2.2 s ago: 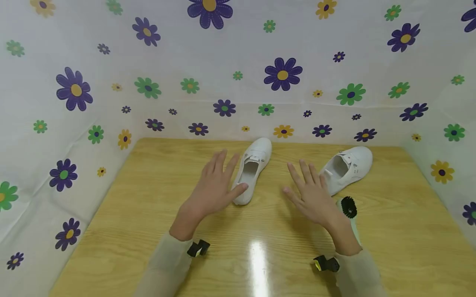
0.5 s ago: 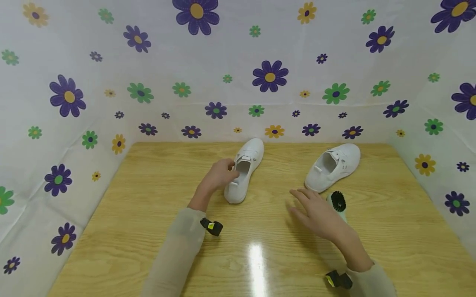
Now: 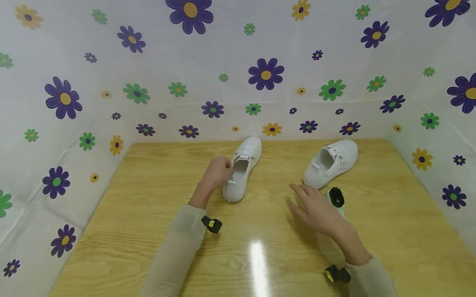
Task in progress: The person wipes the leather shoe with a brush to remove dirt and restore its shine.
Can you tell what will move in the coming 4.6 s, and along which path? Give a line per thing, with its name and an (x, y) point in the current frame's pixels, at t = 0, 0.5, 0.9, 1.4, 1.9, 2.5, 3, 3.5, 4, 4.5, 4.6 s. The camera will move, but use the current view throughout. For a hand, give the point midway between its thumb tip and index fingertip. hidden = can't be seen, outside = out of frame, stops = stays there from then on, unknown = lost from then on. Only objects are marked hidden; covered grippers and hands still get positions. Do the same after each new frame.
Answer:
white leather shoe: (243, 168) (243, 168) (247, 171) (256, 186) (260, 201) stops
left hand: (223, 170) (223, 167) (222, 167) (227, 177) (230, 186) (234, 181) (226, 172) (220, 172) (217, 177) (218, 181) (219, 182)
right hand: (280, 192) (284, 188) (286, 187) (289, 185) (296, 183) (298, 183) (295, 183) (293, 184) (290, 185) unknown

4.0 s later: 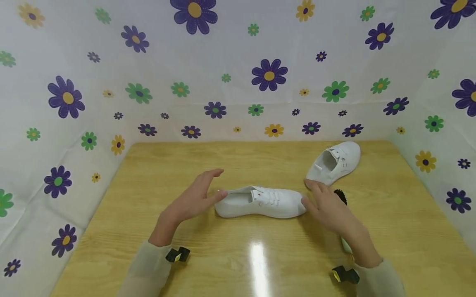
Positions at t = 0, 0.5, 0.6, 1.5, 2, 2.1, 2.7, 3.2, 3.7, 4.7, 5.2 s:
white leather shoe: (261, 202) (261, 202) (261, 202) (262, 202) (262, 201) (261, 201) (260, 195) (260, 191) stops
pale green shoe brush with black bristles: (341, 198) (341, 198) (341, 198) (341, 198) (341, 198) (341, 198) (341, 198) (341, 198) (341, 198) (341, 198) (325, 209)
left hand: (219, 178) (220, 182) (221, 183) (228, 197) (225, 190) (224, 189) (221, 184) (221, 177) stops

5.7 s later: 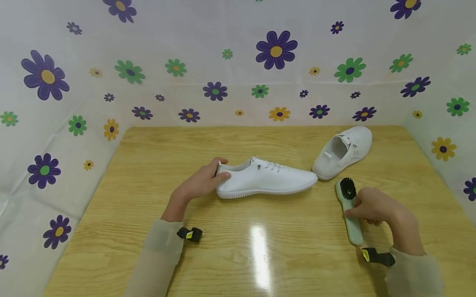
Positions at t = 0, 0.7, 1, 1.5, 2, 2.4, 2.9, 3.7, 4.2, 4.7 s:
pale green shoe brush with black bristles: (350, 211) (349, 215) (346, 216) (331, 217) (294, 212) (273, 194) (250, 190) (260, 186) (261, 184) (248, 190)
right hand: (337, 214) (335, 214) (330, 215) (317, 207) (284, 198) (263, 177) (242, 186) (256, 183) (257, 183) (244, 189)

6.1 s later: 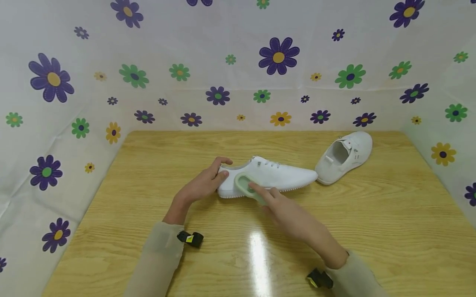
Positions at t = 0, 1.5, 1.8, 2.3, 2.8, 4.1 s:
pale green shoe brush with black bristles: (255, 192) (271, 176) (262, 181) (253, 184) (271, 182) (263, 185)
left hand: (223, 166) (222, 164) (224, 166) (222, 171) (225, 180) (226, 181)
right hand: (247, 194) (265, 182) (255, 185) (248, 187) (265, 187) (253, 189)

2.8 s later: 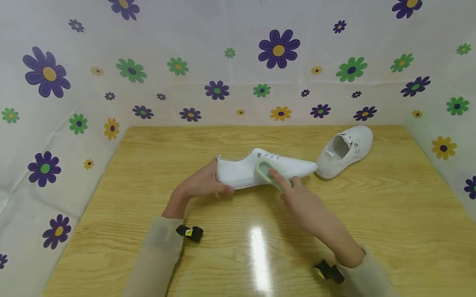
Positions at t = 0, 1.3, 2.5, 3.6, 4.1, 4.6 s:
white leather shoe: (258, 170) (265, 167) (266, 174) stops
pale green shoe brush with black bristles: (271, 177) (263, 181) (306, 176) (316, 181) (301, 180) (316, 178)
right hand: (265, 182) (253, 184) (296, 174) (303, 178) (290, 177) (303, 175)

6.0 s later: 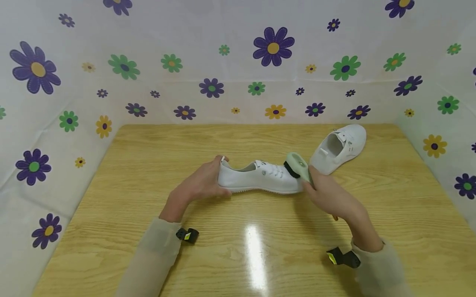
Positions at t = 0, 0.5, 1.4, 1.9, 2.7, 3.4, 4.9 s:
pale green shoe brush with black bristles: (303, 172) (309, 176) (299, 181) (311, 177) (297, 181) (311, 178) (315, 170)
right hand: (292, 176) (297, 179) (291, 184) (305, 185) (291, 190) (305, 186) (305, 179)

